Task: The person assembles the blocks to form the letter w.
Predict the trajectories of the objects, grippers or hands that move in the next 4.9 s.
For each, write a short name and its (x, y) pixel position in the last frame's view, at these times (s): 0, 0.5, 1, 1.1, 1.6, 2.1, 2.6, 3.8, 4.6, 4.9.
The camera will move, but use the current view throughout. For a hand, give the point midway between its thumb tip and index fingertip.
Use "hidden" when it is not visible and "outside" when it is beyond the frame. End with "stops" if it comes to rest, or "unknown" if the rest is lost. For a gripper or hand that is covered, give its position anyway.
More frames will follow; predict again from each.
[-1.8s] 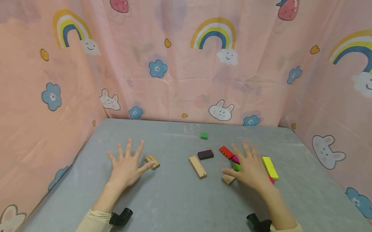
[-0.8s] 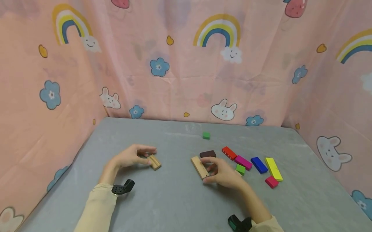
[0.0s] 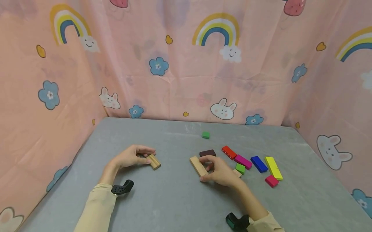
narrow grooved wooden block: (153, 161) (155, 160) (159, 159) (161, 159) (168, 159) (170, 159) stops
long wooden block: (199, 167) (194, 171) (189, 173) (189, 174) (185, 176) stops
left hand: (159, 156) (161, 155) (164, 155) (166, 154) (173, 154) (175, 155) (177, 157) (184, 165) stops
right hand: (204, 169) (199, 172) (195, 176) (194, 176) (192, 179) (192, 180) (192, 179) (192, 179) (233, 163) (246, 163)

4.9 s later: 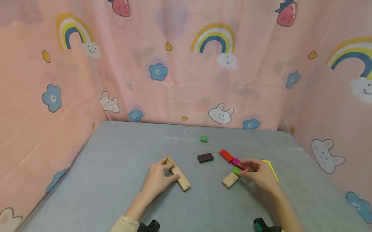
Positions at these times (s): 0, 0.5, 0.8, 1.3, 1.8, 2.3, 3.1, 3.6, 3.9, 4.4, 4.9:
light green square block: (237, 171) (238, 171) (238, 172) (238, 171) (239, 172) (229, 170) (199, 187) (195, 190) stops
right hand: (242, 166) (243, 171) (244, 171) (243, 172) (244, 170) (234, 168) (204, 183) (202, 189) stops

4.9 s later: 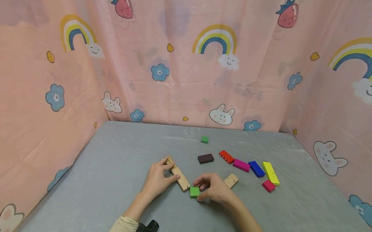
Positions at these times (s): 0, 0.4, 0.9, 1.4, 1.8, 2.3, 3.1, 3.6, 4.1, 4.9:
short wooden block with dots: (231, 181) (231, 181) (231, 181) (229, 181) (229, 181) (229, 182) (229, 181) (227, 180) (206, 176) (200, 179)
right hand: (200, 191) (203, 185) (234, 171) (232, 181) (232, 183) (233, 183) (232, 181) (231, 180) (211, 177) (205, 181)

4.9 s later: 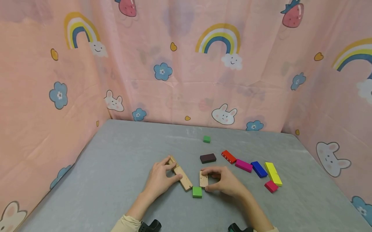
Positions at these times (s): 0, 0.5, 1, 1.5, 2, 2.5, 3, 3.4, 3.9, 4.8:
right hand: (207, 181) (207, 181) (207, 182) (207, 182) (208, 180) (215, 169) (212, 160) (210, 160) (210, 159) (210, 164)

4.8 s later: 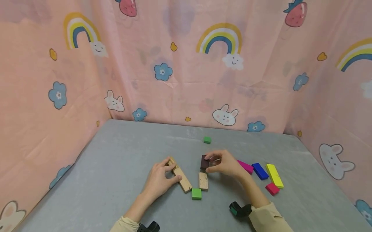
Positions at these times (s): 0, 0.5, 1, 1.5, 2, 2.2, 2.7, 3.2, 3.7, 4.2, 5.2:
small green block: (208, 140) (208, 140) (208, 140) (208, 140) (208, 140) (208, 140) (208, 140) (206, 140) (206, 140) (206, 140) (209, 154)
right hand: (210, 165) (209, 167) (209, 166) (208, 167) (208, 167) (209, 167) (216, 144) (214, 141) (213, 141) (212, 141) (217, 153)

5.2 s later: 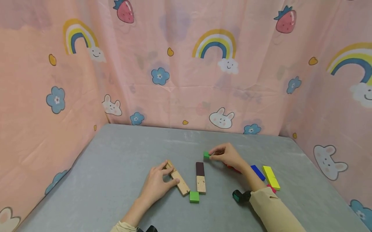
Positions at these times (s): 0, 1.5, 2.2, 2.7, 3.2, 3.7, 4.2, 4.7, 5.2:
right hand: (214, 156) (213, 161) (212, 162) (220, 155) (231, 157) (231, 159) (232, 161) stops

